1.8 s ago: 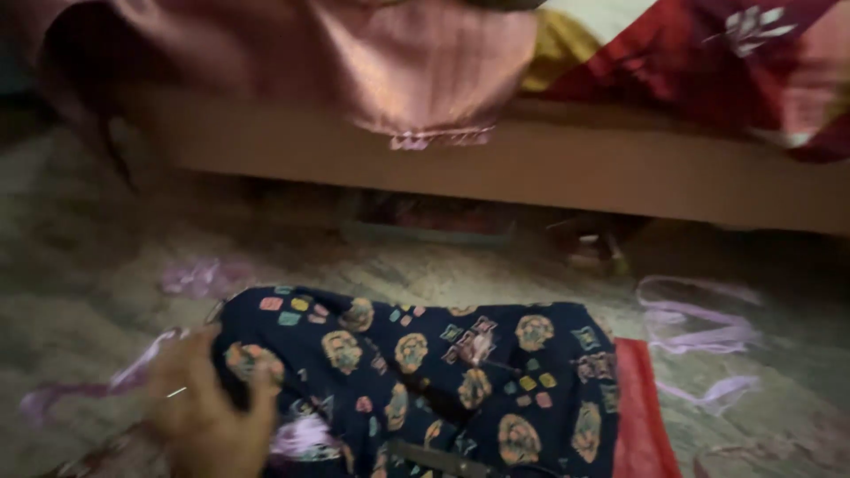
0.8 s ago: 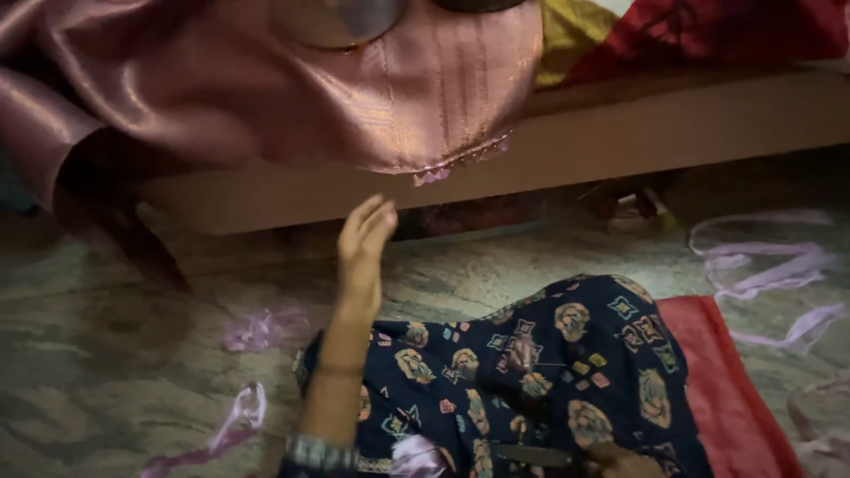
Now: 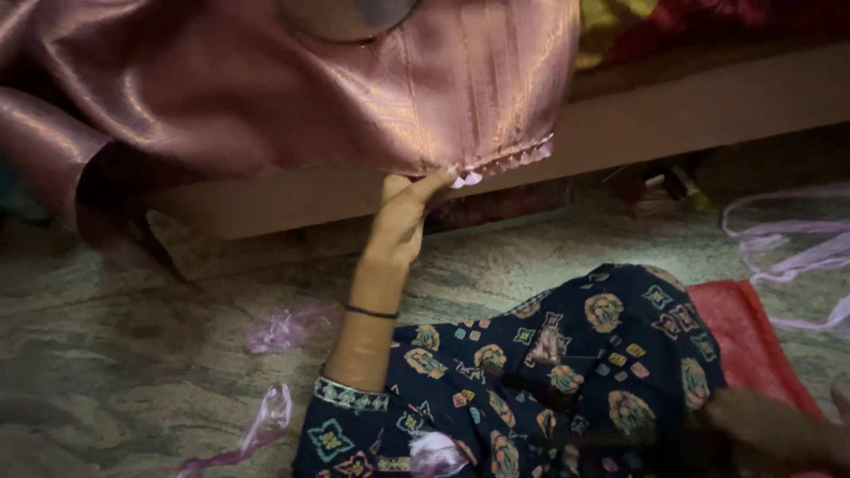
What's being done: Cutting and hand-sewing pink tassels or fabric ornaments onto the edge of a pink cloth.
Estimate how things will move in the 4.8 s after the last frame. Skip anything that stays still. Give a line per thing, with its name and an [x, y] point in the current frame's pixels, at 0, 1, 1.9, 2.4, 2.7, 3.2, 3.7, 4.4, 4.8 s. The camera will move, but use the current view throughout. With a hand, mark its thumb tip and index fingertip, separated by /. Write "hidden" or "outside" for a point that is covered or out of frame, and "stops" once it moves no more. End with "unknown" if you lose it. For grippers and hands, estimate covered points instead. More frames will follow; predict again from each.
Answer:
black-handled scissors: [597, 385] [586, 189] [581, 190] [580, 183] [578, 184] [580, 185] [588, 177] stops
left hand: [453, 172]/[454, 167] [454, 180]/[459, 183] [452, 179]/[459, 181] [453, 180]/[460, 185] [453, 180]/[461, 184] [449, 180]/[455, 181] [455, 177]/[459, 176] [457, 180]/[462, 186] [459, 178]/[463, 182]
right hand: [727, 447]/[703, 421] [668, 223]/[667, 186] [660, 217]/[635, 200] [673, 209]/[653, 181] [676, 199]/[643, 176] [698, 195]/[655, 185] [714, 181]/[684, 161] [682, 178]/[659, 148] [694, 187]/[657, 168]

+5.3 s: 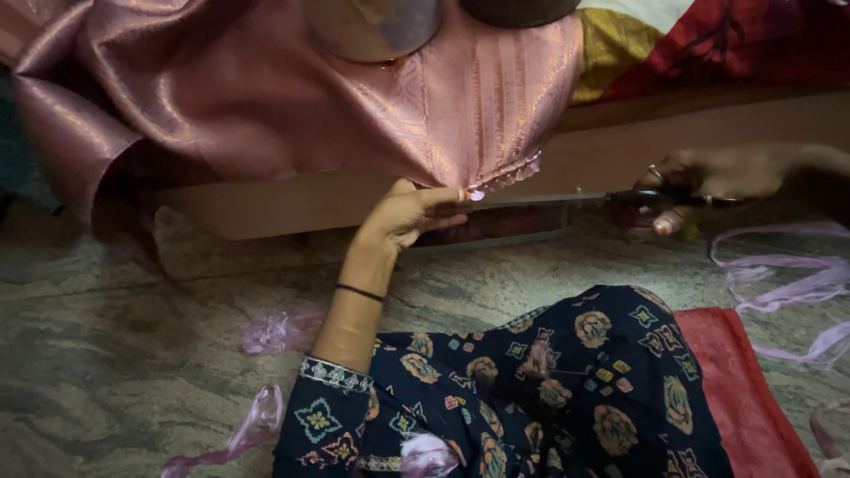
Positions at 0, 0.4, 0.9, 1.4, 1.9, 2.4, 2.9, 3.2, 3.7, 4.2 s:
left hand: [458, 192]/[462, 193] [457, 190]/[460, 189] [457, 188]/[459, 183] [453, 184]/[450, 185] [446, 191]/[441, 183] [443, 195]/[445, 194] [457, 201]/[457, 203] stops
right hand: [689, 212]/[660, 179] [686, 206]/[653, 180] [686, 206]/[657, 174] [695, 217]/[652, 194] [775, 219]/[730, 197] [696, 228]/[663, 207] [688, 219]/[662, 202] [678, 221]/[647, 194] [683, 219]/[647, 198] [686, 218]/[648, 192]

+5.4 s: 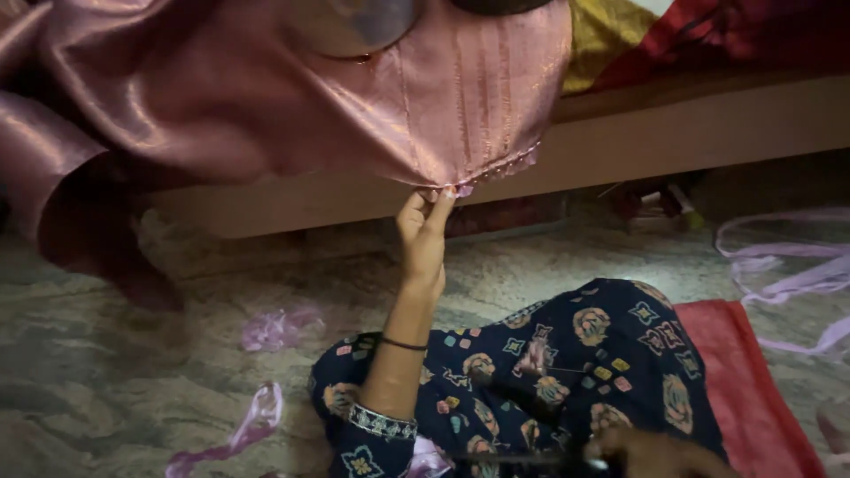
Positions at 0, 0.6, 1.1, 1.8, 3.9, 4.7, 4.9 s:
black-handled scissors: [558, 461] outside outside outside outside stops
left hand: [449, 191]/[447, 190] [444, 213]/[446, 212] [468, 305]/[466, 300] outside [473, 428]/[475, 406] [603, 440]/[604, 414] [682, 446]/[686, 422]
right hand: outside/[593, 464] outside outside [693, 397]/[694, 385] [812, 437]/[823, 434] [827, 435]/[826, 435] outside

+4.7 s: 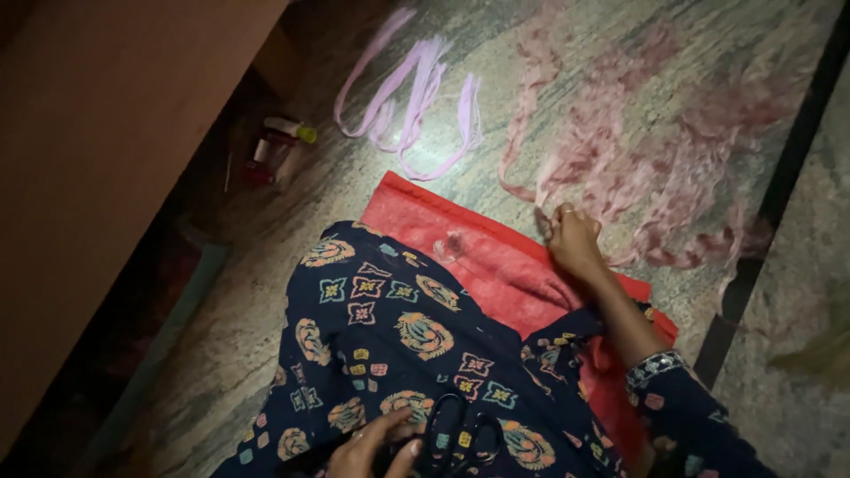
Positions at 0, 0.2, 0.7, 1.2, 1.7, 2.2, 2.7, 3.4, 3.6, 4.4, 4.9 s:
long dusty-pink thread bundle: [578, 153] [590, 163] [506, 375] outside outside outside outside outside outside outside outside
left hand: [415, 441]/[406, 405] [442, 415]/[437, 378] [514, 313]/[500, 299] [370, 323]/[393, 334] outside outside outside outside outside outside outside
right hand: [555, 219]/[556, 218] [561, 205]/[565, 206] [534, 279]/[543, 276] [407, 318]/[379, 297] [378, 333]/[380, 337] outside outside outside outside outside outside/[322, 477]

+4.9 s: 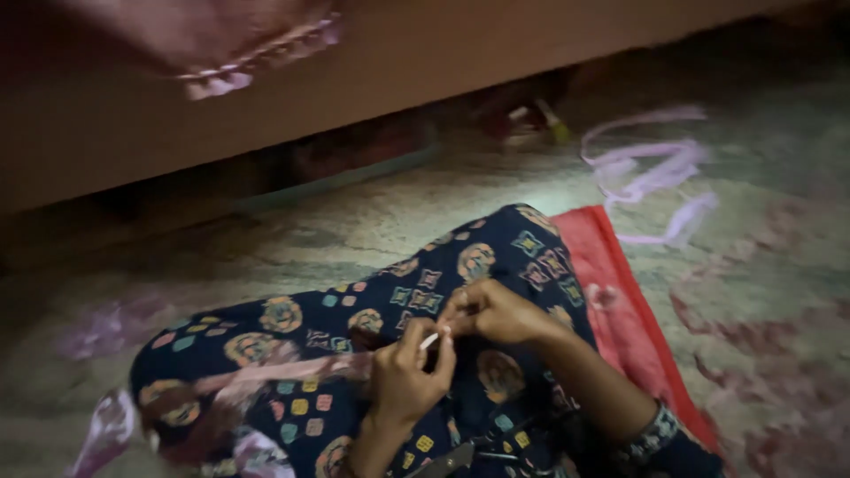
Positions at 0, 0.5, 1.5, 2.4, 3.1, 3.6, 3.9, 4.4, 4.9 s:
long dusty-pink thread bundle: [266, 374] [298, 358] [279, 378] [319, 342] [344, 292] [303, 333] [263, 361] [250, 401] [255, 392]
sewing needle: hidden hidden hidden hidden hidden hidden hidden [466, 300] [441, 304]
left hand: [447, 331]/[435, 329] [477, 324]/[478, 312] [511, 324]/[493, 297] [482, 288]/[480, 275] [426, 221]/[421, 211] [414, 241]/[414, 236] [418, 265]/[421, 258] [423, 314]/[427, 301] [418, 314]/[422, 304]
right hand: [447, 328]/[443, 325] [483, 321]/[481, 324] [506, 311]/[498, 312] [522, 194]/[519, 192] [518, 73]/[519, 76] unknown

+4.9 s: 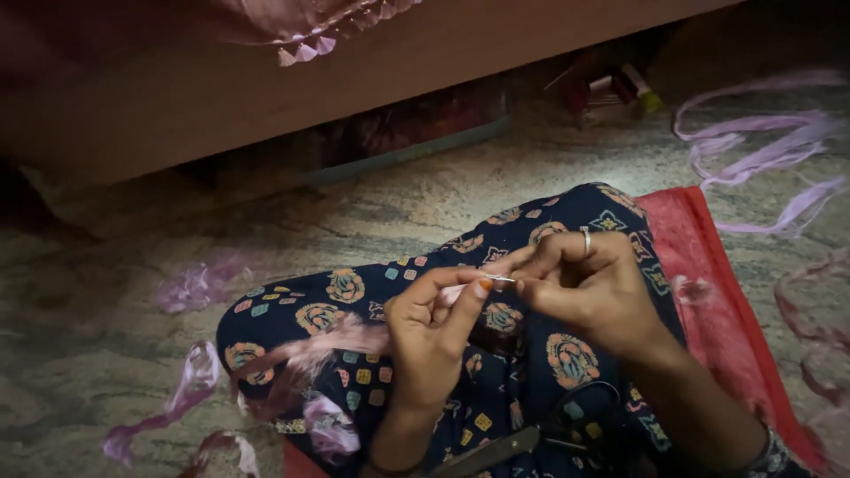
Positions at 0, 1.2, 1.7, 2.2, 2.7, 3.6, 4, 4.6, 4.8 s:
long dusty-pink thread bundle: [316, 347] [298, 355] [298, 353] [290, 361] [299, 354] stops
left hand: [482, 288]/[486, 277] [432, 277]/[445, 272] [452, 276]/[461, 275] [444, 270]/[461, 275] [481, 296]/[466, 263] [463, 268]/[463, 273] [489, 292]/[471, 274] [485, 285]/[469, 279] [472, 264]/[467, 273]
right hand: [522, 286]/[529, 297] [473, 290]/[465, 270] [472, 284]/[455, 257] [475, 266]/[467, 267] [482, 268]/[475, 272] [481, 275]/[470, 270] [492, 275]/[484, 275] [489, 268]/[485, 269] [501, 264]/[502, 256]

